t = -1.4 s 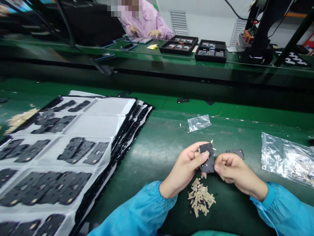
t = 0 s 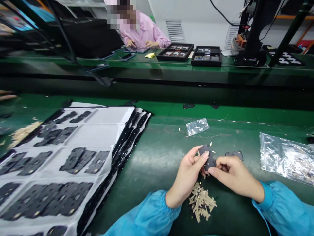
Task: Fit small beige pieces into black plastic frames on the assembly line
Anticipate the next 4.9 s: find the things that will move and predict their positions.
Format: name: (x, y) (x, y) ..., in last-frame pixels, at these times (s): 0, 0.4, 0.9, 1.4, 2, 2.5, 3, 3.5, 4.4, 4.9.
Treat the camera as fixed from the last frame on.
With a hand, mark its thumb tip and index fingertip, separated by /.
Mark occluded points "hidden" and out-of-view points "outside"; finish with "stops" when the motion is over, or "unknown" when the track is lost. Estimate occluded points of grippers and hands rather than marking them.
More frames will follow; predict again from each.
black plastic frame: (208, 158) (243, 117) stops
small beige piece: hidden hidden hidden hidden (207, 190) (212, 179) (212, 172) (214, 164) (215, 168) (214, 169)
left hand: (210, 153)/(209, 149) (205, 151)/(205, 143) (205, 153)/(209, 153) (209, 168)/(214, 172) (204, 197)/(200, 200) (211, 189)/(213, 184) (210, 171)/(213, 175) (210, 165)/(214, 165) (209, 169)/(215, 173) (210, 169)/(212, 175)
right hand: (210, 167)/(219, 177) (230, 141)/(230, 143) (216, 192)/(213, 190) (217, 192)/(213, 195) (217, 188)/(216, 193) (216, 180)/(219, 182) (214, 176)/(214, 177) (217, 167)/(216, 170) (218, 170)/(216, 174) (218, 171)/(215, 175)

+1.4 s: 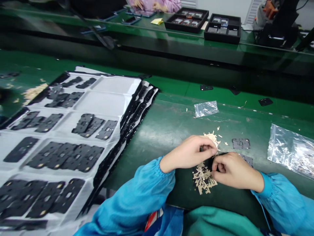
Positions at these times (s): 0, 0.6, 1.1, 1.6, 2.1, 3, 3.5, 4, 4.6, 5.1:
small beige piece: hidden (210, 169) (216, 160) (218, 154) (220, 147) (220, 151) (220, 152) (220, 154) (218, 149) (218, 152)
left hand: (215, 150)/(220, 154) (207, 175)/(202, 177) (215, 169)/(217, 165) (216, 153)/(218, 157) (217, 147)/(220, 148) (216, 151)/(220, 156) (216, 151)/(217, 157) (214, 153)/(221, 156) (214, 151)/(218, 154) (212, 155)/(218, 159)
right hand: (218, 172)/(215, 174) (220, 169)/(218, 173) (220, 162)/(223, 165) (219, 158)/(219, 159) (223, 150)/(221, 153) (223, 153)/(221, 157) (223, 154)/(219, 157) (224, 155)/(222, 158) (223, 151)/(220, 149) (224, 150)/(226, 158)

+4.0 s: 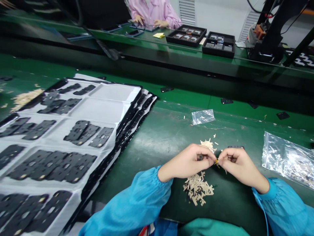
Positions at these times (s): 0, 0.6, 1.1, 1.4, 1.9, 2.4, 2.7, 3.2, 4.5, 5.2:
black plastic frame: (227, 101) (227, 101) (227, 101) (227, 101) (227, 101) (227, 101) (227, 101) (227, 101) (221, 141) (209, 143)
small beige piece: (217, 162) (215, 156) (215, 160) (214, 158) (216, 158) (216, 156) (217, 156) (217, 157) hidden (218, 131)
left hand: (210, 161)/(218, 164) (211, 159)/(214, 162) (208, 163)/(214, 166) (211, 161)/(212, 163) (215, 155)/(215, 156) (214, 158)/(217, 159) (217, 156)/(216, 158) (221, 157)/(212, 162) (206, 146)/(215, 136) (211, 141)/(211, 140)
right hand: (220, 163)/(218, 166) (219, 158)/(216, 157) (221, 158)/(222, 166) (218, 161)/(218, 159) (219, 158)/(219, 162) (216, 157)/(218, 157) (216, 156)/(218, 159) (217, 159)/(219, 162) (222, 135)/(223, 121) (218, 147)/(219, 135)

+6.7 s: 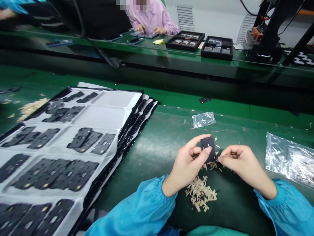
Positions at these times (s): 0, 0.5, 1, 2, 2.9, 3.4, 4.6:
right hand: (219, 160)/(220, 162) (218, 160)/(219, 163) (219, 162)/(218, 163) (219, 163)/(219, 165) (215, 160)/(217, 168) (218, 158)/(222, 165) (216, 154)/(219, 164)

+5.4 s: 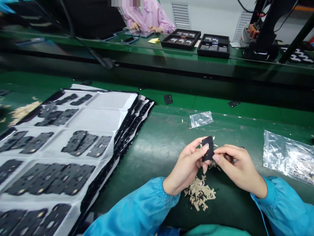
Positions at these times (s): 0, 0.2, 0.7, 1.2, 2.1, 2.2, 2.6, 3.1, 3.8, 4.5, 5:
black plastic frame: (208, 149) (208, 149) (207, 147) (210, 152) (212, 159) (212, 159) (213, 158) (214, 156) (214, 153) (248, 106) (248, 106)
black plastic frame: (234, 104) (234, 104) (234, 104) (234, 104) (234, 104) (234, 104) (234, 104) (234, 104) (234, 104) (234, 104) (263, 105)
left hand: (212, 145)/(211, 140) (212, 146)/(212, 141) (210, 144)/(209, 139) (211, 156)/(208, 148) (206, 159)/(218, 155) (207, 158)/(219, 155) (206, 158)/(218, 154) (208, 158)/(219, 153) (217, 155)/(215, 162) (212, 144)/(208, 135) (210, 146)/(211, 141)
right hand: (214, 157)/(211, 158) (215, 157)/(212, 156) (214, 157)/(211, 160) (220, 156)/(218, 158) (222, 157)/(226, 159) (223, 151)/(227, 159) (221, 156)/(225, 159) (221, 155)/(227, 157) (221, 144)/(226, 155) (245, 111)/(246, 116) (257, 105)/(259, 107)

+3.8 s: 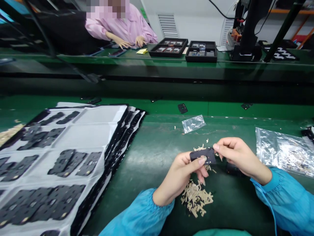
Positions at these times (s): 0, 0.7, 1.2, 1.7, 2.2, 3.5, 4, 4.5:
black plastic frame: (203, 157) (231, 107) stops
black plastic frame: (246, 106) (246, 106) (248, 104) (222, 147) stops
small beige piece: hidden hidden hidden hidden hidden (208, 159) (208, 166) (208, 161)
left hand: (208, 158)/(208, 165) (204, 147)/(201, 139) (202, 149)/(204, 144) (206, 150)/(209, 150) (203, 150)/(208, 150) (206, 163)/(210, 164) (202, 165)/(208, 171) (204, 160)/(209, 165)
right hand: (211, 147)/(218, 157) (236, 110)/(238, 116) (247, 103)/(250, 106) (200, 112)/(206, 114) (212, 106)/(215, 106) (207, 159)/(213, 161) (209, 166)/(210, 169) (213, 163)/(210, 168)

